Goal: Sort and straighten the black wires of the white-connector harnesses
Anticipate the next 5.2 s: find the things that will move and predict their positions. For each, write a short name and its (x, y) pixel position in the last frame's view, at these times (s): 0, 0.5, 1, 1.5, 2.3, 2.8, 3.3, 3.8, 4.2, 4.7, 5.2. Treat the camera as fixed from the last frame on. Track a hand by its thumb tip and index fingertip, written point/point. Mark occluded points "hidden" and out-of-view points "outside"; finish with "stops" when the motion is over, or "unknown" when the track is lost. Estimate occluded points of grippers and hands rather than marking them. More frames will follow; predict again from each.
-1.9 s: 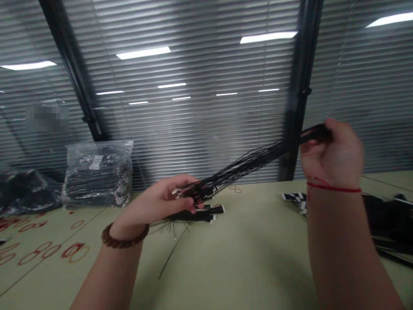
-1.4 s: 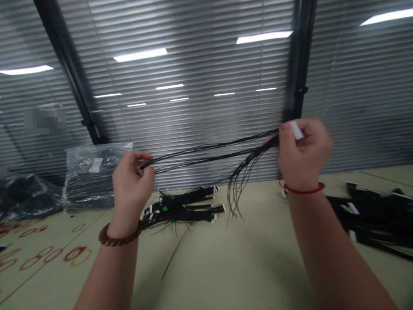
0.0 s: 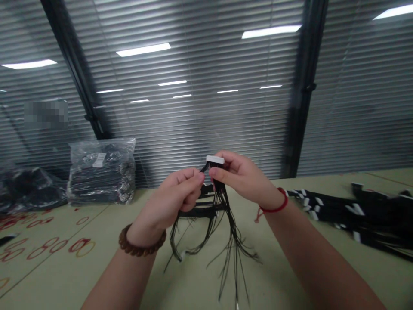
black wire harness with white connectors: (220, 188) (209, 183) (206, 175) (205, 176) (210, 180) (210, 186) (210, 190) (204, 195) (203, 185) (198, 194) (174, 195)
left hand: (211, 173)/(199, 188) (209, 178)/(200, 182) (209, 182)/(207, 181) (211, 180)/(209, 178) (198, 174)/(195, 167) (207, 173)/(218, 171) (212, 174)/(211, 160) (208, 172)/(212, 163) (203, 178)/(207, 166) (207, 178)/(207, 166) (177, 154)/(174, 164)
right hand: (206, 173)/(213, 172) (209, 186)/(212, 180) (202, 190)/(212, 182) (203, 190)/(219, 184) (210, 174)/(216, 173) (204, 178)/(211, 178) (203, 188)/(215, 184) (209, 181)/(213, 181) (206, 189)/(207, 192) (192, 191)/(194, 198) (201, 242)/(190, 234)

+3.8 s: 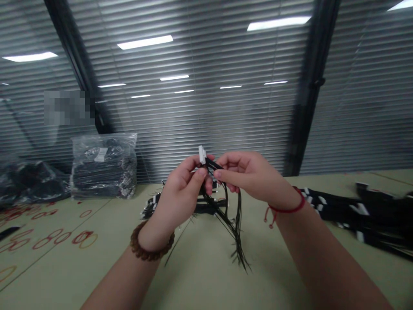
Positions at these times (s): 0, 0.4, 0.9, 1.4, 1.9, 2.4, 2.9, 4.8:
black wire harness with white connectors: (206, 191) (206, 181) (200, 190) (175, 190) (112, 176) (151, 197) (115, 158) (186, 179)
left hand: (211, 168)/(215, 159) (206, 174)/(211, 162) (210, 173)/(210, 162) (179, 148)/(177, 158) (99, 126)/(112, 142) (147, 144)/(171, 134) (107, 151)/(113, 145) (162, 179)/(154, 184)
right hand: (212, 177)/(216, 177) (209, 185)/(210, 188) (194, 186)/(196, 193) (203, 238)/(191, 230) (210, 203)/(207, 196) (176, 208)/(168, 192) (218, 182)/(210, 173) unknown

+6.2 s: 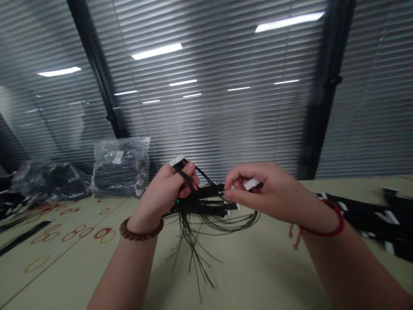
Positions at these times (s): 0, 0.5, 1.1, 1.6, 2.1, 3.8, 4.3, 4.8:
black wire harness with white connectors: (190, 191) (159, 187) (165, 194) (205, 206) (202, 213) (194, 169) (186, 199) (155, 204)
left hand: (198, 163)/(194, 177) (149, 145)/(153, 152) (184, 168)/(186, 177) (230, 209)/(231, 178) (228, 205)/(224, 186) (166, 174)/(160, 179) (194, 166)/(190, 181) (141, 142)/(141, 154)
right hand: (227, 192)/(231, 194) (244, 208)/(236, 205) (243, 193)/(250, 198) (243, 199)/(260, 208) (233, 192)/(232, 197) unknown

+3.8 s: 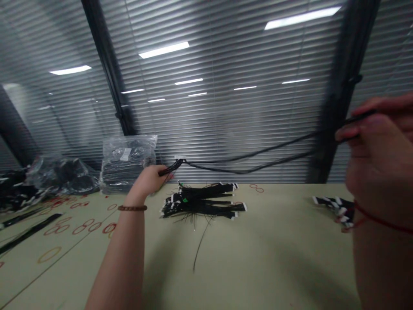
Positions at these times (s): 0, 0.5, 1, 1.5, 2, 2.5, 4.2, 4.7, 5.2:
black wire harness with white connectors: (203, 168) (202, 199) (174, 203) (187, 209) (225, 226) (201, 202) (221, 178) (285, 233) (225, 223)
left hand: (175, 172)/(168, 177) (210, 165)/(205, 181) (156, 138)/(157, 151) (207, 177)/(201, 184) (245, 214)/(243, 195) (224, 183)/(219, 174) (170, 200)/(165, 197) (281, 253)/(280, 256) (228, 201)/(225, 214)

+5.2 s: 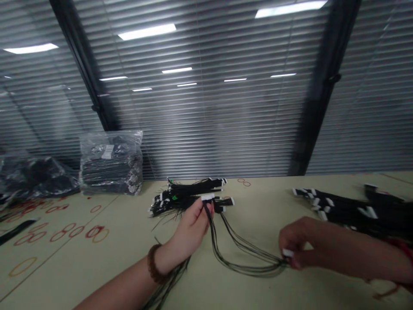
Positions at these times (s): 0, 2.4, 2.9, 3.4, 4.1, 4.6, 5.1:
black wire harness with white connectors: (212, 224) (233, 261) (234, 248) (233, 260) (224, 254) stops
left hand: (214, 203)/(212, 215) (218, 204)/(217, 206) outside (227, 258)/(233, 258) (222, 248)/(221, 257) (226, 250)/(223, 257) (223, 245)/(221, 252)
right hand: (282, 260)/(286, 263) (218, 241)/(224, 248) (222, 226)/(224, 233) (219, 246)/(224, 251) (221, 254)/(222, 247) (219, 249)/(227, 249) (217, 240)/(221, 252)

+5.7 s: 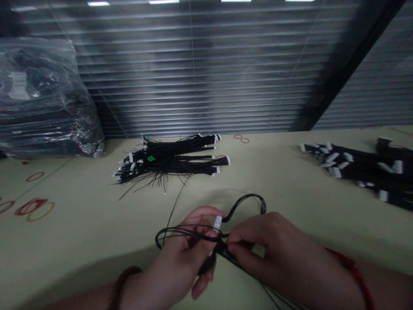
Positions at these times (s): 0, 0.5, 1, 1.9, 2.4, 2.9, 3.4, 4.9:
black wire harness with white connectors: (223, 245) (225, 247) (226, 248) (224, 250) (228, 258) (227, 253) (224, 246) (225, 252)
left hand: (221, 235)/(217, 219) (221, 228)/(218, 218) (218, 228)/(220, 217) (221, 232)/(223, 226) (230, 241)/(227, 235) (230, 232)/(220, 226) (219, 223)/(216, 218) (221, 235)/(219, 227)
right hand: (233, 245)/(234, 263) (272, 239)/(276, 269) (333, 149)/(301, 167) (267, 239)/(259, 249) (250, 252)/(234, 246) (238, 241)/(245, 253) (291, 169)/(290, 192) (259, 238)/(254, 254)

